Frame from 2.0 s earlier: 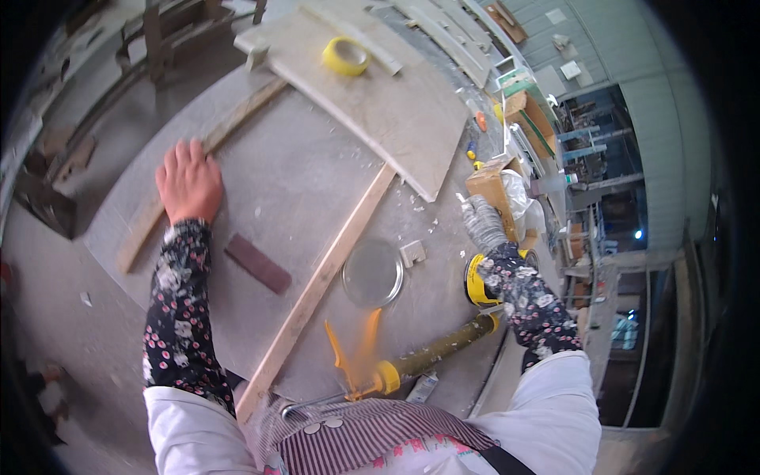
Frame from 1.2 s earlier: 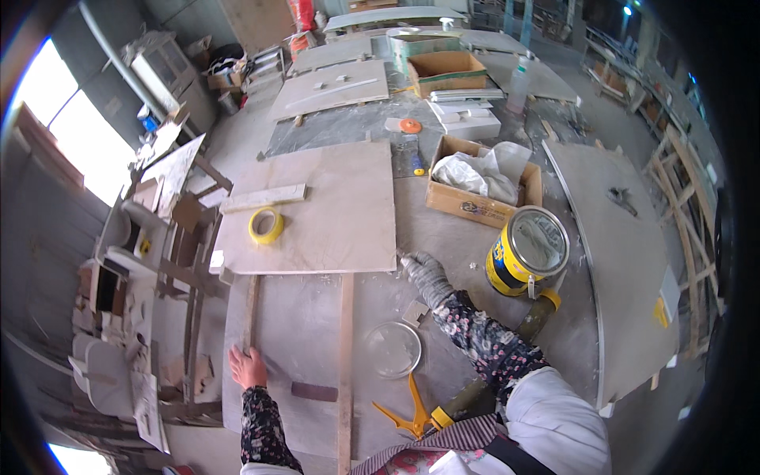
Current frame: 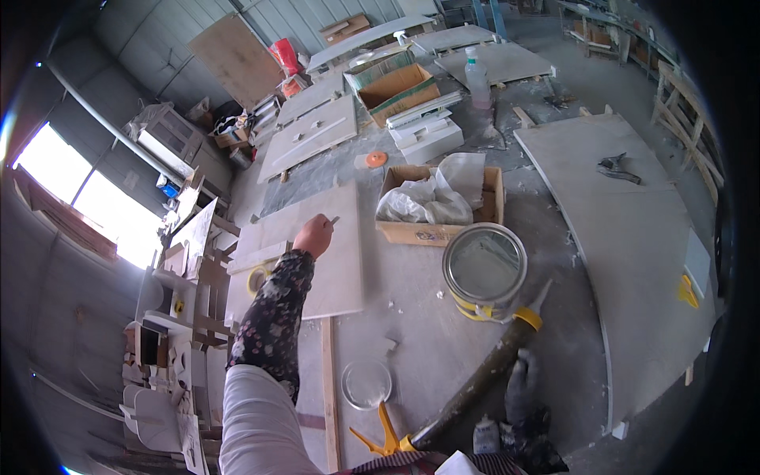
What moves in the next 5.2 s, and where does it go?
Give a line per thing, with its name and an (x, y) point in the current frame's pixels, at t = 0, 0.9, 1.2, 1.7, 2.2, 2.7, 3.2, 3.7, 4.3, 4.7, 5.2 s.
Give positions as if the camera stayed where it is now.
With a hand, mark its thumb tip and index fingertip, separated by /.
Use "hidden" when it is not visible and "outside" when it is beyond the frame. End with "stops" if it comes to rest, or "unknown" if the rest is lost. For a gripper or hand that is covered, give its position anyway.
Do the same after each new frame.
thin metal blade: (334, 221) hidden hidden hidden hidden hidden hidden (349, 216) (336, 256) (334, 256) (333, 263)
cardboard box with white sheeting: (439, 204) (439, 204) (439, 204) (439, 204) (439, 204) (439, 204) (439, 204) (439, 204) (451, 189) (468, 181) (468, 181)
left hand: (329, 224)/(328, 225) (359, 213)/(348, 210) (347, 214)/(346, 214) (347, 212)/(343, 212) (359, 209)/(348, 204) (347, 214)/(346, 215) (348, 219)/(345, 221) (346, 221)/(340, 226) (336, 264)/(334, 267) (335, 263)/(333, 266) (336, 267)/(320, 261)
right hand: (516, 361)/(516, 352) (524, 388)/(525, 387) (525, 389)/(524, 386) (523, 389)/(524, 381) (530, 397)/(538, 381) (531, 399)/(543, 380) (526, 392)/(538, 375) (461, 360)/(465, 348) (414, 233)/(428, 214) (394, 282)/(408, 262) (488, 437)/(490, 423)

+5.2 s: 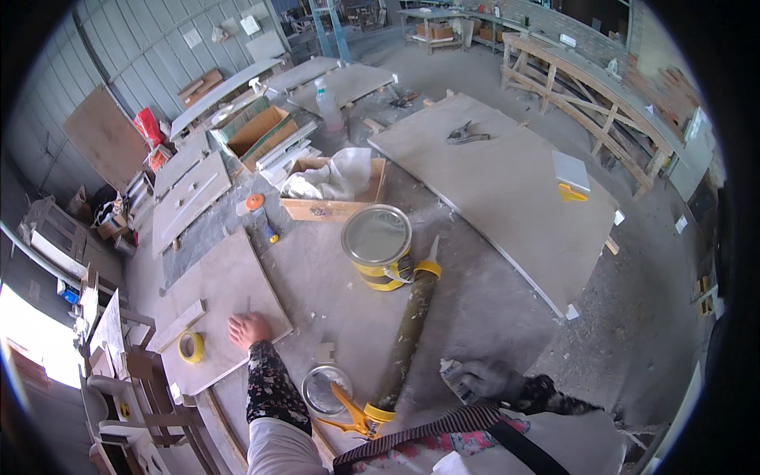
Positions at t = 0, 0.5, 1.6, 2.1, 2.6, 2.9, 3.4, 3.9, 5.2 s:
long-handled metal scraper: hidden hidden hidden hidden (425, 73) (406, 93) (352, 95) (507, 110) (626, 297)
left hand: (251, 311)/(234, 311) (234, 329)/(230, 332) (614, 168)/(608, 172) (577, 169)/(575, 176) (543, 141)/(544, 144) (538, 132)/(539, 134) (555, 135)/(553, 138) (611, 177)/(609, 179) (604, 435)/(596, 434)
right hand: (462, 383)/(456, 373) (515, 405)/(510, 398) (658, 261)/(656, 263) (585, 142)/(581, 140) (478, 91)/(469, 93) (406, 102)/(393, 103) (355, 100)/(345, 96) (504, 119)/(497, 129) (593, 287)/(578, 294)

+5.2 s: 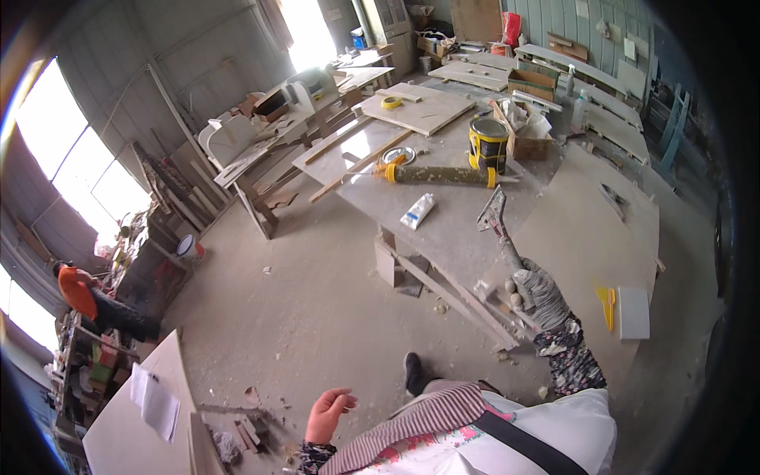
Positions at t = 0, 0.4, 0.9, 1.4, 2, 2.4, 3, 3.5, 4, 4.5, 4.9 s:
long-handled metal scraper: (502, 234) (434, 149) (429, 128) (431, 126) (435, 129) (434, 122) (442, 128) (450, 110) (452, 113) (458, 111) (455, 119)
left hand: (341, 397)/(348, 391) (301, 279)/(308, 279) (383, 147)/(385, 147) (430, 130)/(424, 122) (430, 129)/(424, 121) unknown
right hand: (518, 269)/(510, 265) (450, 176)/(446, 181) (438, 147)/(436, 155) (432, 158)/(438, 153) (437, 157)/(437, 160) (440, 146)/(440, 141) (444, 149)/(447, 144) (446, 132)/(446, 136) (453, 134)/(454, 136) (463, 129)/(462, 134) (449, 135)/(459, 142)

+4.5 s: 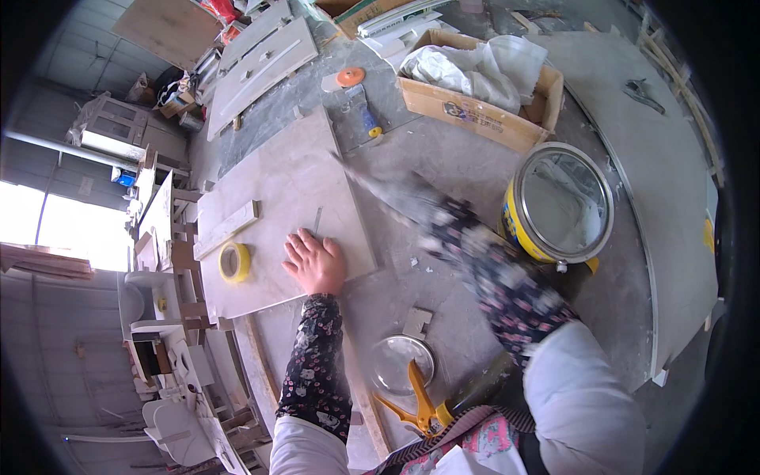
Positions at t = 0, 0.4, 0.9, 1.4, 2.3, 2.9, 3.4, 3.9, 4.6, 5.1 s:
long-handled metal scraper: (350, 171) (352, 184) (340, 145) (342, 130) (337, 139) (323, 113) (322, 110) (326, 77) (330, 127) (320, 112)
left hand: (326, 242)/(297, 231) (326, 240)/(297, 230) (327, 241)/(296, 232) (366, 226)/(326, 199) (368, 241)/(331, 209) (362, 249)/(328, 215) (360, 246)/(329, 212) (360, 245)/(329, 213) (350, 208)/(318, 183) (349, 209)/(320, 182)
right hand: (371, 179)/(376, 186) (360, 209)/(377, 197) (338, 144)/(357, 174) (349, 148)/(354, 139) (339, 134)/(344, 129) (319, 123)/(340, 130) (323, 124)/(344, 125) (336, 97)/(345, 88) (349, 143)/(349, 124) (340, 129)/(340, 117)

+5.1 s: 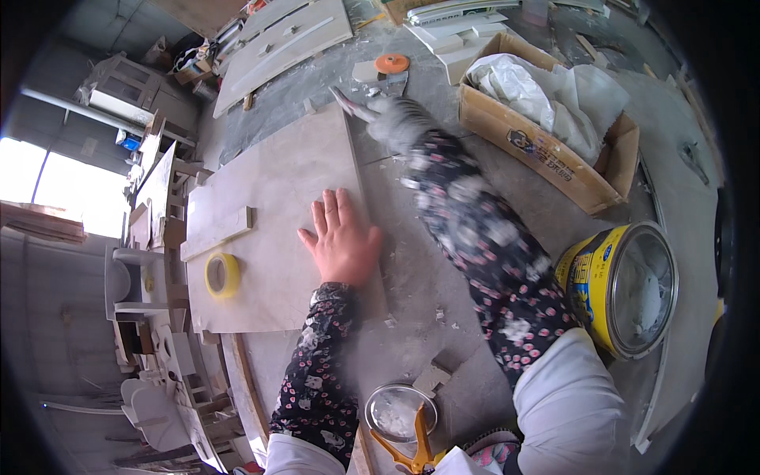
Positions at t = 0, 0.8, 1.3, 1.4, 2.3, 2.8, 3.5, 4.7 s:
long-handled metal scraper: (349, 106) (346, 100) (350, 116) (346, 101) (368, 191) (411, 315) (385, 256) (413, 323)
right hand: (371, 130)/(371, 114) (384, 123)/(371, 113) (378, 129)/(360, 117) (384, 123)/(368, 114) (384, 216)/(383, 206) (446, 365)/(444, 326) (428, 315)/(420, 272) (453, 356)/(448, 321)

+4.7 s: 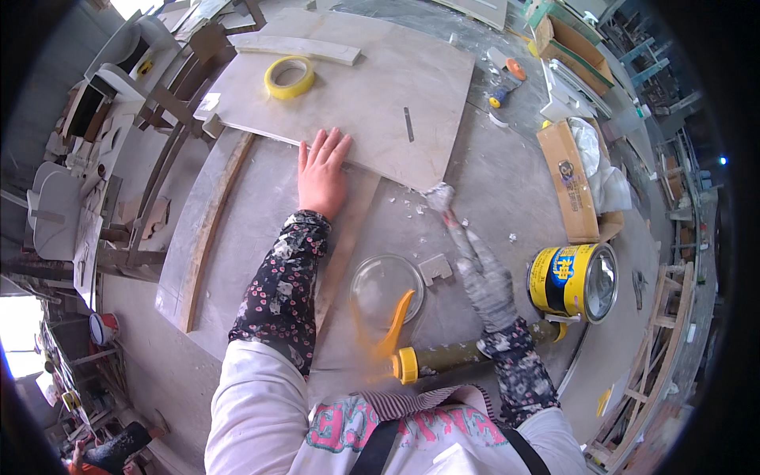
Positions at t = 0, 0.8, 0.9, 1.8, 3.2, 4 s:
long-handled metal scraper: (449, 216) (519, 237) (512, 254) (481, 287) hidden hidden
left hand: (333, 167)/(347, 136) (338, 167)/(350, 137) (342, 167)/(350, 138) (365, 430)/(372, 429) (526, 468)/(518, 470) (612, 415)/(608, 417)
right hand: (461, 260)/(467, 234) (509, 284)/(520, 255) (518, 305)/(526, 276) (413, 413)/(413, 397) outside (541, 450)/(537, 450)

